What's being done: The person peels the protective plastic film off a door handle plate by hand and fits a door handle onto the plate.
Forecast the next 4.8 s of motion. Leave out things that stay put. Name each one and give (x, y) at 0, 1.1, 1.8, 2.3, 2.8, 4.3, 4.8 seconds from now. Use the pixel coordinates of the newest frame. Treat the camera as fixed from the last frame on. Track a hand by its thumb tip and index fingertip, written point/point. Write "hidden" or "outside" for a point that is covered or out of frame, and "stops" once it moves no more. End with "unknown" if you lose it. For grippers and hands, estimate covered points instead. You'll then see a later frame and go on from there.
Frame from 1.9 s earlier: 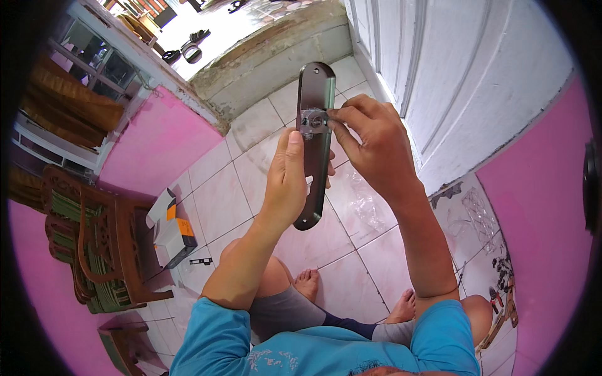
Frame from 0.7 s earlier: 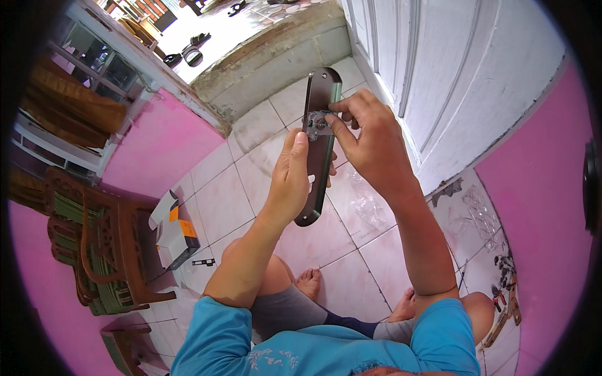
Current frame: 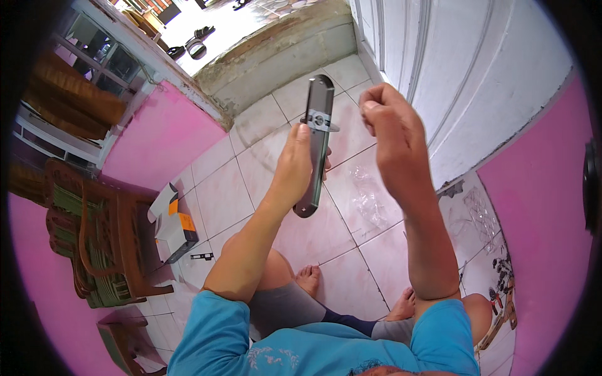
dark metal door handle plate with lever: (316, 146) (322, 154) (323, 148) (319, 150) (319, 152) (292, 131) (311, 133)
left hand: (304, 126)/(321, 135) (311, 130)/(330, 139) (311, 125)/(330, 135) (307, 128)/(324, 134) (306, 128)/(327, 132) (266, 113)/(306, 118) (287, 120)/(315, 123)
right hand: (362, 103)/(360, 114) (321, 139)/(327, 135) (332, 129)/(338, 125) (322, 134)/(320, 118) (320, 138)/(319, 125) (340, 120)/(340, 100) (334, 123)/(333, 109)

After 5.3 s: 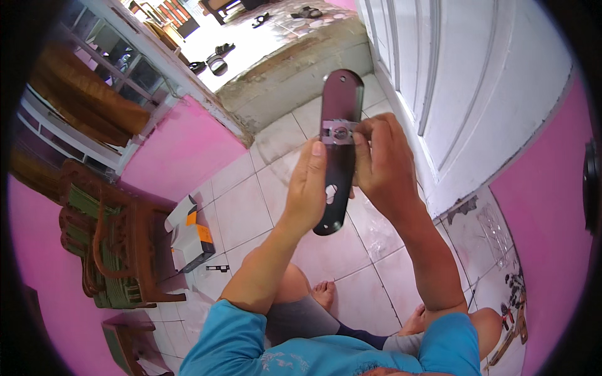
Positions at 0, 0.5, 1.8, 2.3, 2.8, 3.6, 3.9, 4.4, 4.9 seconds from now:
dark metal door handle plate with lever: (338, 153) (345, 158) (338, 161) (343, 162) (331, 162) (349, 152) (364, 145) (364, 153) (331, 172)
left hand: (317, 144)/(342, 147) (331, 149)/(350, 155) (326, 147)/(344, 154) (335, 147)/(345, 157) (324, 145)/(338, 152) (333, 134)/(355, 136) (344, 133)/(362, 133) (349, 142)/(361, 147) (312, 146)/(330, 146)
right hand: (357, 137)/(361, 133) (366, 136)/(373, 129) (355, 141)/(360, 136) (363, 140)/(364, 144) (430, 109)/(429, 113) (381, 153)/(380, 147) (379, 157)/(375, 145) (380, 163)/(377, 147) (404, 200)/(412, 190)

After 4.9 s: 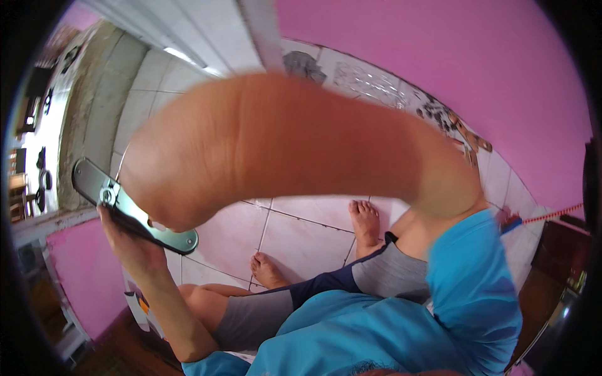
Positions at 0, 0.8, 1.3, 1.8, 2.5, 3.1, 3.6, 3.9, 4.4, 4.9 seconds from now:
dark metal door handle plate with lever: (134, 211) (295, 199) (326, 174) (329, 164) (327, 163) (335, 154) (334, 147) (333, 151) (334, 162) (341, 162)
screwdriver with red and black handle: (382, 161) (382, 161) (398, 170) (372, 161) (367, 162) (369, 171) (374, 169) (374, 159) (399, 159) hidden
left hand: (101, 214)/(113, 194) (274, 186)/(301, 183) (312, 156)/(340, 163) (316, 149)/(341, 155) (317, 149)/(335, 161) (330, 155)/(336, 164) (327, 149)/(332, 162) (323, 150)/(334, 164) (319, 141)/(349, 151) (328, 142)/(359, 152)
right hand: (172, 193)/(178, 167) (341, 169)/(341, 161) (397, 175)/(400, 168) (393, 183)/(379, 166) (388, 181)/(367, 166) (376, 187)/(360, 172) (381, 182)/(366, 170) (386, 171)/(371, 163) (399, 165)/(397, 152) (370, 145)/(371, 129)

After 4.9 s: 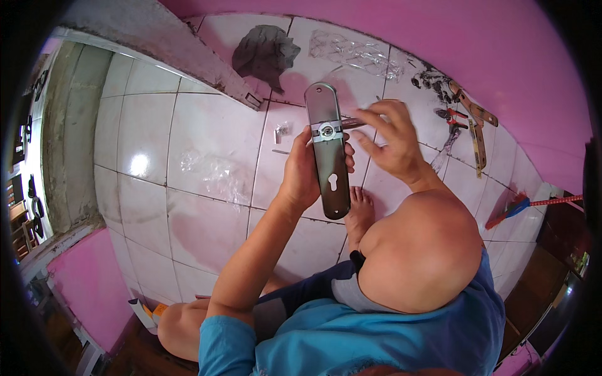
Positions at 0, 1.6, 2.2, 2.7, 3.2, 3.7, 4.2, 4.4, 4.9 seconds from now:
left hand: (311, 126)/(351, 136) (315, 127)/(340, 149) (312, 128)/(351, 141) (310, 128)/(345, 138) (313, 127)/(347, 142) (313, 125)/(345, 144) (304, 121)/(336, 136) stops
right hand: (365, 128)/(366, 107) (336, 139)/(339, 128) (382, 114)/(380, 105) (345, 145)/(335, 129) (345, 139)/(341, 127) (345, 137)/(342, 128) (342, 138)/(346, 127) (339, 132)/(337, 118) (345, 137)/(338, 126)

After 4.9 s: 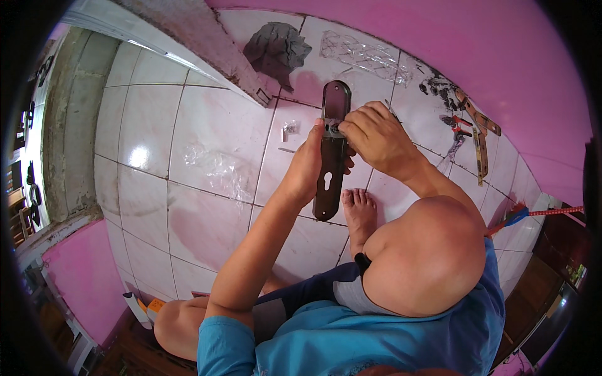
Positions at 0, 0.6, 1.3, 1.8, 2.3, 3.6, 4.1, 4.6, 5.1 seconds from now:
dark metal door handle plate with lever: (332, 150) (326, 147) (331, 147) (333, 144) (333, 139) (335, 139) (335, 129) (326, 127) (322, 126)
left hand: (318, 121)/(347, 139) (310, 119)/(339, 135) (315, 121)/(347, 137) (320, 120)/(347, 138) (321, 122)/(345, 134) (318, 119)/(350, 133) (319, 122)/(343, 116) (307, 122)/(331, 111) (310, 125)/(331, 113)
right hand: (352, 139)/(346, 127) (345, 148)/(352, 137) (345, 135)/(343, 127) (341, 136)/(344, 127) (341, 129)/(341, 125) (347, 126)/(349, 119) (349, 122)/(353, 115) (338, 136)/(346, 121) (334, 135)/(344, 120)

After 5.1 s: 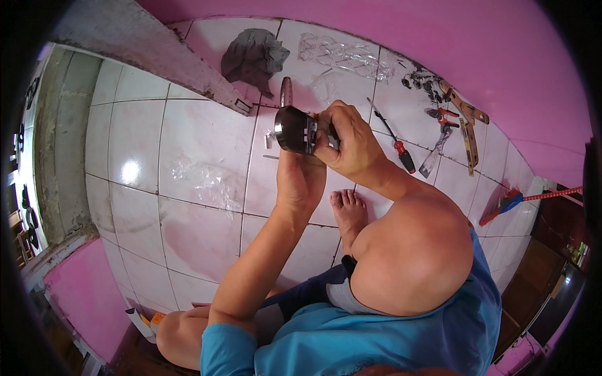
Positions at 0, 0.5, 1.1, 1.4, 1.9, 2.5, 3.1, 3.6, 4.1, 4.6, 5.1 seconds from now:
dark metal door handle plate with lever: (303, 132) (301, 137) (341, 145) (340, 126) (323, 113) (324, 111) (328, 112) (331, 111) (323, 112) (326, 107) (324, 106)
left hand: (291, 132)/(312, 117) (264, 122)/(297, 110) (284, 123)/(357, 137) (298, 138)/(356, 134) (292, 133)/(335, 133) (311, 137)/(335, 138) (322, 137)/(335, 132) (321, 139)/(339, 136) (287, 133)/(348, 120) (319, 142)/(340, 133) (333, 148)/(327, 120)
right hand: (316, 140)/(325, 124) (367, 106)/(365, 105) (368, 97)/(382, 102) (388, 85)/(385, 79) (346, 139)/(348, 129) (341, 137)/(344, 129) (345, 141)/(348, 127) (343, 139)/(351, 125) (368, 121)/(376, 118) (346, 134)/(348, 127) (343, 136)/(350, 131)

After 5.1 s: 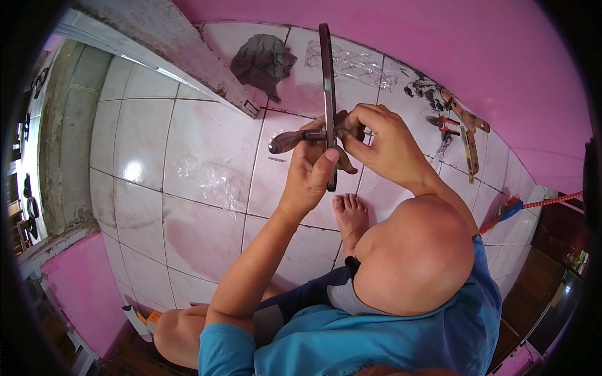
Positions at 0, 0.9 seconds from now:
dark metal door handle plate with lever: (329, 109) (314, 104)
left hand: (337, 148)/(332, 123) (293, 128)/(337, 107)
right hand: (346, 138)/(353, 134) (371, 121)/(375, 118)

